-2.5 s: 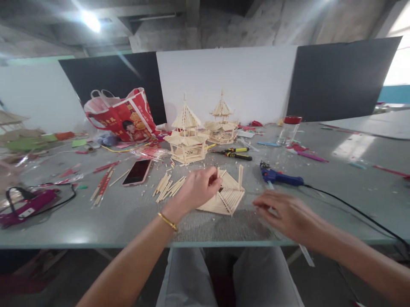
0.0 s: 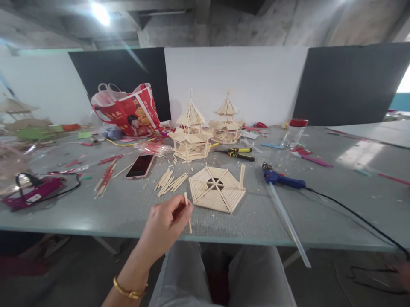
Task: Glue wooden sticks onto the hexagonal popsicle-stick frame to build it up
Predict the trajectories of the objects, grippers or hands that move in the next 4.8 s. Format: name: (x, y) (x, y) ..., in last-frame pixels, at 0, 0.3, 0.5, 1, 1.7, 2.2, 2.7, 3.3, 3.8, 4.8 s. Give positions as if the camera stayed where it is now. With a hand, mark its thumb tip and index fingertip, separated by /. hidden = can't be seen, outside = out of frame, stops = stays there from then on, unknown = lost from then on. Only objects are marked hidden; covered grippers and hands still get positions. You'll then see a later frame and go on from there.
thin wooden stick: (188, 212) (189, 208) (190, 207) (197, 214) (190, 210) (187, 201) (183, 204) (179, 208) stops
left hand: (191, 207)/(186, 215) (193, 201)/(189, 213) (193, 197)/(191, 213) (201, 203)/(195, 218) (193, 199)/(191, 214) (191, 192)/(188, 204) (187, 194)/(183, 207) (182, 197)/(178, 213) stops

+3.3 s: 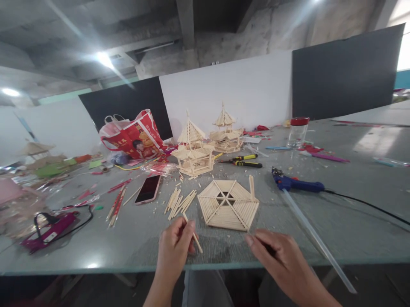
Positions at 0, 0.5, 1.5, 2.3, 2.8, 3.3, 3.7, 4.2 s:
hexagonal wooden stick frame: (227, 204) (227, 204) (227, 204) (227, 204) (227, 204) (227, 204) (226, 202) (224, 192)
thin wooden stick: (193, 233) (193, 233) (193, 233) (193, 234) (194, 232) (197, 224) (194, 219) (194, 200)
left hand: (195, 221)/(193, 239) (195, 220)/(193, 239) (193, 222)/(193, 239) (194, 221)/(194, 238) (195, 220)/(195, 233) (202, 211)/(200, 219) (198, 206)/(197, 214) (197, 190)/(196, 199)
right hand: (247, 236)/(270, 257) (246, 238)/(266, 260) (247, 240)/(267, 264) (250, 230)/(251, 231) (257, 215)/(262, 210) (264, 201)/(260, 201) (263, 199)/(258, 199) (256, 188)/(255, 190)

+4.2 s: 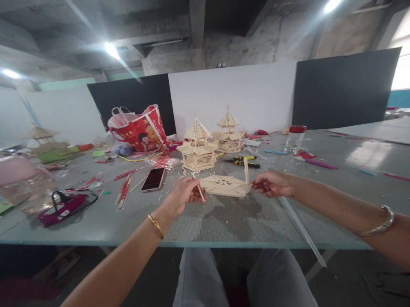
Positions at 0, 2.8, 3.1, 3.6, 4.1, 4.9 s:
hexagonal wooden stick frame: (225, 185) (230, 195) stops
thin wooden stick: (199, 188) (210, 180) (235, 174) (253, 169) (253, 171) (231, 167)
left hand: (202, 180)/(201, 187) (215, 175)/(212, 182) (239, 170)/(236, 177) (256, 170)/(250, 178) (256, 171)/(248, 178) (234, 164)/(230, 171)

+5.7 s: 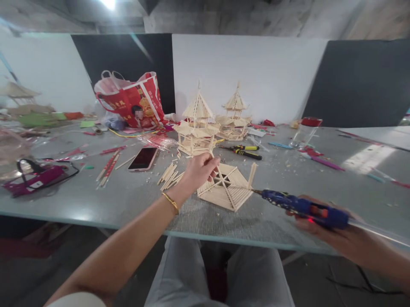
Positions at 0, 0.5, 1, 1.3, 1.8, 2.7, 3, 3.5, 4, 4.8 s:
blue hot glue gun: (281, 193) (281, 214) (279, 214) (278, 216) (279, 215) (277, 216) (278, 216) (275, 216) (274, 213) (272, 212)

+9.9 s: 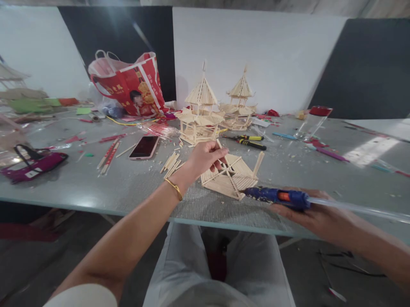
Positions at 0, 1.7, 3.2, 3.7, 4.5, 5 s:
thin wooden stick: (225, 158) (221, 157) (241, 166) stops
left hand: (228, 151)/(223, 157) (225, 151)/(221, 157) (246, 175)/(243, 180) (245, 173)/(242, 179) (245, 176)/(240, 181) (244, 176)/(239, 181)

